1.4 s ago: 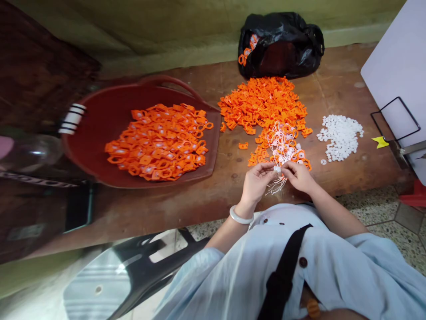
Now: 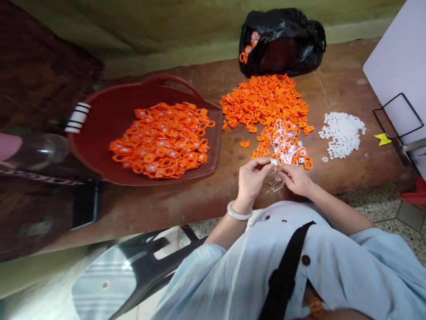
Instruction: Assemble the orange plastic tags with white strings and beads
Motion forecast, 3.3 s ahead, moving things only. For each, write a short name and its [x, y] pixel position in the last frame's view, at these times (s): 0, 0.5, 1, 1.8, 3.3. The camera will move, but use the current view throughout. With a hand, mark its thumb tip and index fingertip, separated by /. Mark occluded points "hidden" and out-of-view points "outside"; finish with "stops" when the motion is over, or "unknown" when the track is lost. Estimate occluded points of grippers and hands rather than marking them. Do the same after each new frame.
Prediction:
small white bead: [274, 162] [278, 169] [271, 162] [287, 180] [286, 177]
white string: [277, 167] [283, 162] [303, 156] [293, 160] [284, 173]
left hand: [275, 164]/[271, 161] [280, 172]/[278, 170] [271, 165]/[269, 165] [288, 182]/[285, 179] [285, 180]/[282, 177]
right hand: [278, 173]/[279, 180] [291, 158]/[282, 159] [319, 152]/[314, 151] [292, 143]/[293, 148] [284, 170]/[287, 174]

